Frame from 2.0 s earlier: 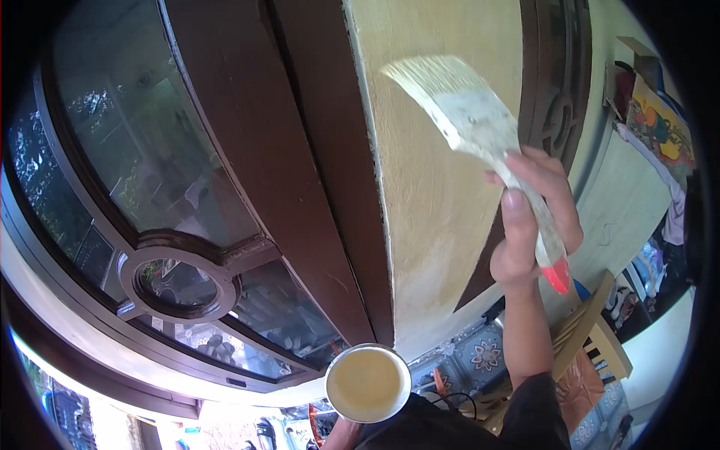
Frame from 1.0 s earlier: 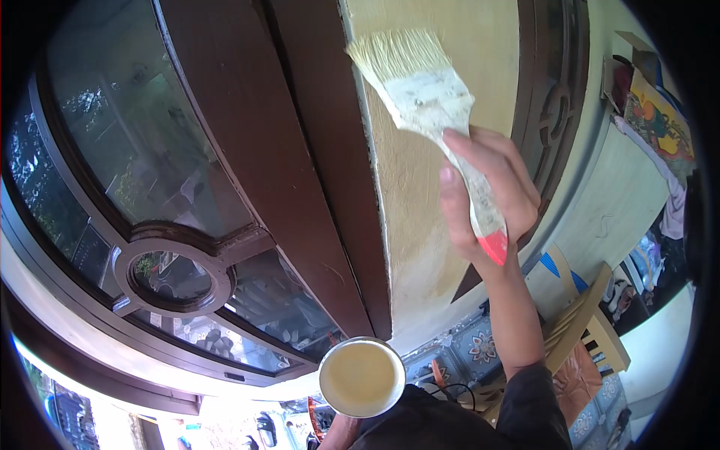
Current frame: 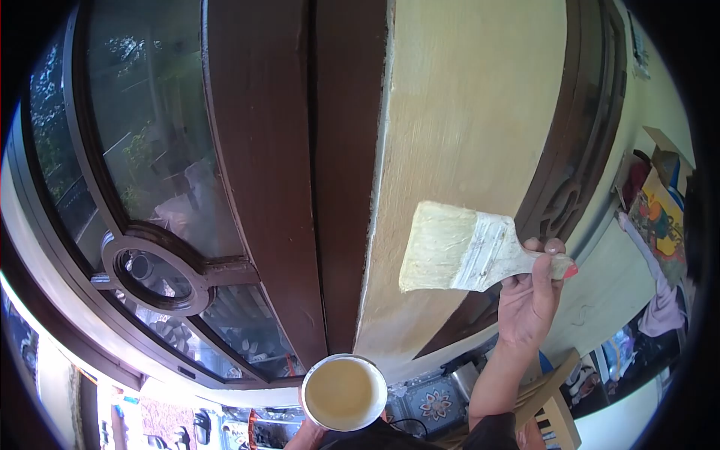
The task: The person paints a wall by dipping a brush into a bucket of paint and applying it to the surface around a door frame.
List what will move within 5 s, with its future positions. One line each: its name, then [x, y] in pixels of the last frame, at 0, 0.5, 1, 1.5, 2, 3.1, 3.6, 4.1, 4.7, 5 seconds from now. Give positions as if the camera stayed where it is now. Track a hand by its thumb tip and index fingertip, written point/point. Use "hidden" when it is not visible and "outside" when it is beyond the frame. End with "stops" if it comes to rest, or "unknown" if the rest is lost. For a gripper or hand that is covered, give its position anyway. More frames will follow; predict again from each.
wide white paintbrush with red handle tip: [491, 252] [485, 153] [469, 166] [458, 214] [452, 255] [459, 206] [434, 269] [488, 266] [455, 190] [445, 206]
right hand: [547, 256]/[552, 245] [556, 165]/[553, 157] [527, 171]/[539, 171] [504, 220]/[528, 219] [495, 252]/[520, 248] [508, 214]/[531, 218] [470, 274]/[495, 271] [502, 313]/[529, 296] [449, 258]/[461, 262] [441, 276]/[449, 277]

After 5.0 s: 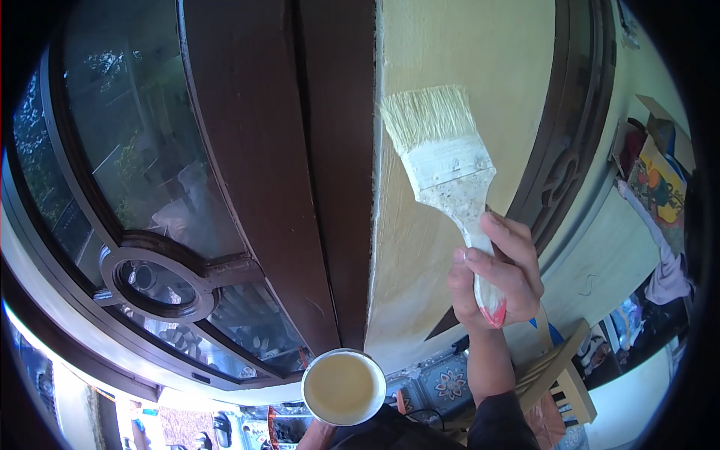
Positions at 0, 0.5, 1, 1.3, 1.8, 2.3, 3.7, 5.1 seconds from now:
wide white paintbrush with red handle tip: [452, 180] [441, 312] [444, 212] [414, 312] [429, 265] [412, 338] [431, 280] [369, 383]
small white paint bucket: hidden hidden [341, 415] [337, 411] [346, 413] [340, 408] [351, 395] [356, 386]
right hand: [454, 252]/[464, 253] [445, 358]/[449, 359] [441, 285]/[453, 288] [415, 353]/[419, 356] [426, 324]/[439, 333] [413, 373]/[423, 378] [430, 327]/[442, 333] [387, 412]/[390, 405]

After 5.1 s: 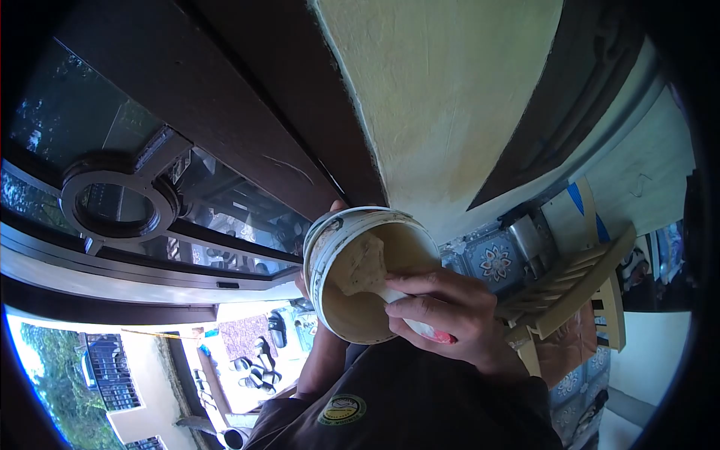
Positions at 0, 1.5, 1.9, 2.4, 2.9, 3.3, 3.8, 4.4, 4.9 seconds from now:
wide white paintbrush with red handle tip: [371, 276] [474, 242] [574, 51] hidden [547, 76] hidden [461, 177] hidden [468, 188]
small white paint bucket: [369, 274] [409, 255] [405, 252] [401, 258] [382, 265] [377, 262] [362, 261] [365, 266] [364, 269]
left hand: [300, 269]/[339, 211] [364, 254]/[397, 236] [359, 244]/[404, 223] [372, 239]/[415, 224] [352, 249]/[383, 233] [346, 247]/[374, 230] [340, 250]/[362, 236] [340, 252]/[377, 227] [343, 248]/[385, 231]
right hand: [397, 319]/[398, 312] [511, 253]/[500, 238] [615, 154]/[625, 146] [548, 1]/outside [553, 179]/[576, 189] outside [471, 231]/[478, 232] unknown

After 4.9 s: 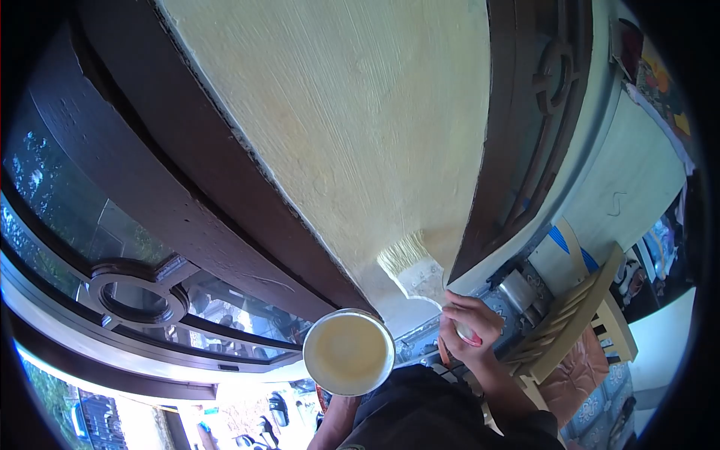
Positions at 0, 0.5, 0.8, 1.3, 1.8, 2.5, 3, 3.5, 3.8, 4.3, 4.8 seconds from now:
wide white paintbrush with red handle tip: [423, 280] [407, 29] [397, 219] [436, 313] [479, 321] [438, 234] [408, 179] [432, 172] [407, 216] [397, 161] [420, 288]
small white paint bucket: [348, 352] [351, 357] [347, 358] [359, 359] [364, 358] [378, 349] [381, 357] [375, 351] [363, 354] [345, 359] [347, 358]
left hand: [328, 336]/[363, 320] [329, 343]/[365, 321] [325, 344]/[362, 326] [336, 343]/[378, 325] [341, 346]/[388, 329] [358, 334]/[388, 321] [365, 340]/[390, 326] [353, 337]/[377, 322] [349, 337]/[377, 322] [326, 336]/[356, 324] [328, 334]/[357, 321]
right hand: [448, 313]/[449, 307] [483, 170]/[503, 135] [425, 281]/[430, 273] [453, 326]/[456, 319] [496, 337]/[494, 335] [472, 278]/[478, 235] [440, 235]/[435, 192] [455, 240]/[460, 192] [425, 260]/[425, 227] [430, 224]/[438, 189] [430, 312]/[432, 296]

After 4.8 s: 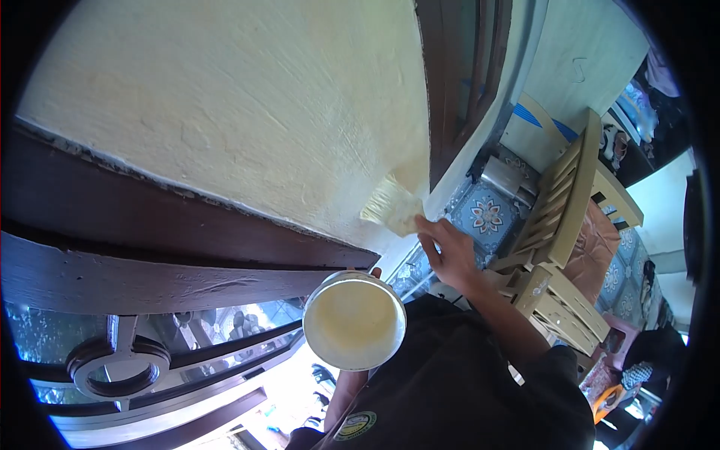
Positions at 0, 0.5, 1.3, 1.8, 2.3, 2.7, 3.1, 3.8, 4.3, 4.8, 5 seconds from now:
wide white paintbrush with red handle tip: [402, 211] [372, 196] [388, 199] [338, 144] [421, 230] [375, 187] [417, 227] [407, 218] [397, 202] [417, 233] [417, 225]
small white paint bucket: [354, 321] [358, 323] [351, 331] [358, 337] [347, 330] [350, 332] [355, 334] [358, 336] [365, 337] [360, 332] [358, 328]
left hand: [323, 303]/[348, 275] [335, 301]/[361, 267] [330, 310]/[357, 279] [329, 318]/[358, 288] [329, 312]/[355, 280] [333, 314]/[359, 280] [338, 313]/[362, 282] [336, 313]/[363, 283] [346, 317]/[369, 284] [341, 311]/[367, 280] [337, 310]/[367, 279]
right hand: [423, 235]/[419, 216] [399, 225]/[390, 199] [404, 228]/[399, 206] [379, 194]/[376, 161] [434, 250]/[431, 232] [396, 216]/[393, 191] [432, 247]/[429, 231] [419, 238]/[417, 222] [426, 223]/[417, 218] [428, 241]/[430, 246] [432, 239]/[431, 241]

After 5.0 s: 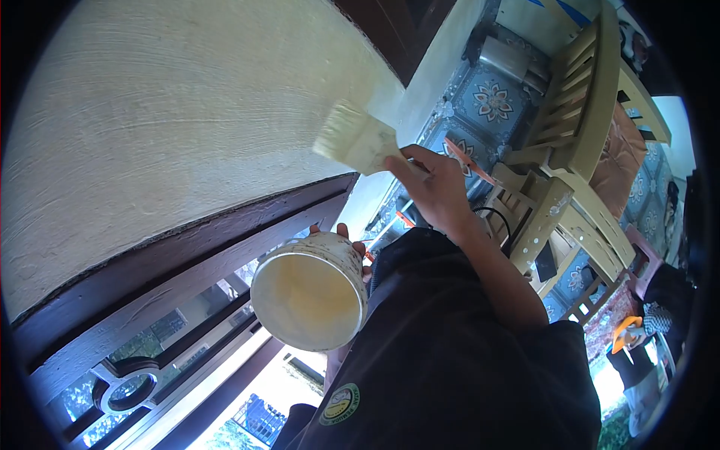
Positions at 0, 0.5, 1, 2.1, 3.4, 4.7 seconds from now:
wide white paintbrush with red handle tip: [367, 146] [391, 144] [354, 141] [205, 113] [341, 132] [286, 125]
small white paint bucket: [309, 294] [309, 296] [317, 297] [309, 303] [321, 318] [326, 316]
left hand: [283, 276]/[312, 231] [282, 278]/[310, 230] [293, 273]/[320, 227] [279, 291]/[307, 233] [293, 297]/[314, 251] [294, 291]/[317, 246]
right hand: [388, 163]/[394, 163] [402, 154]/[409, 157] [371, 153]/[379, 149] [287, 153]/[293, 89] [372, 152]/[359, 133] [337, 163]/[332, 143]

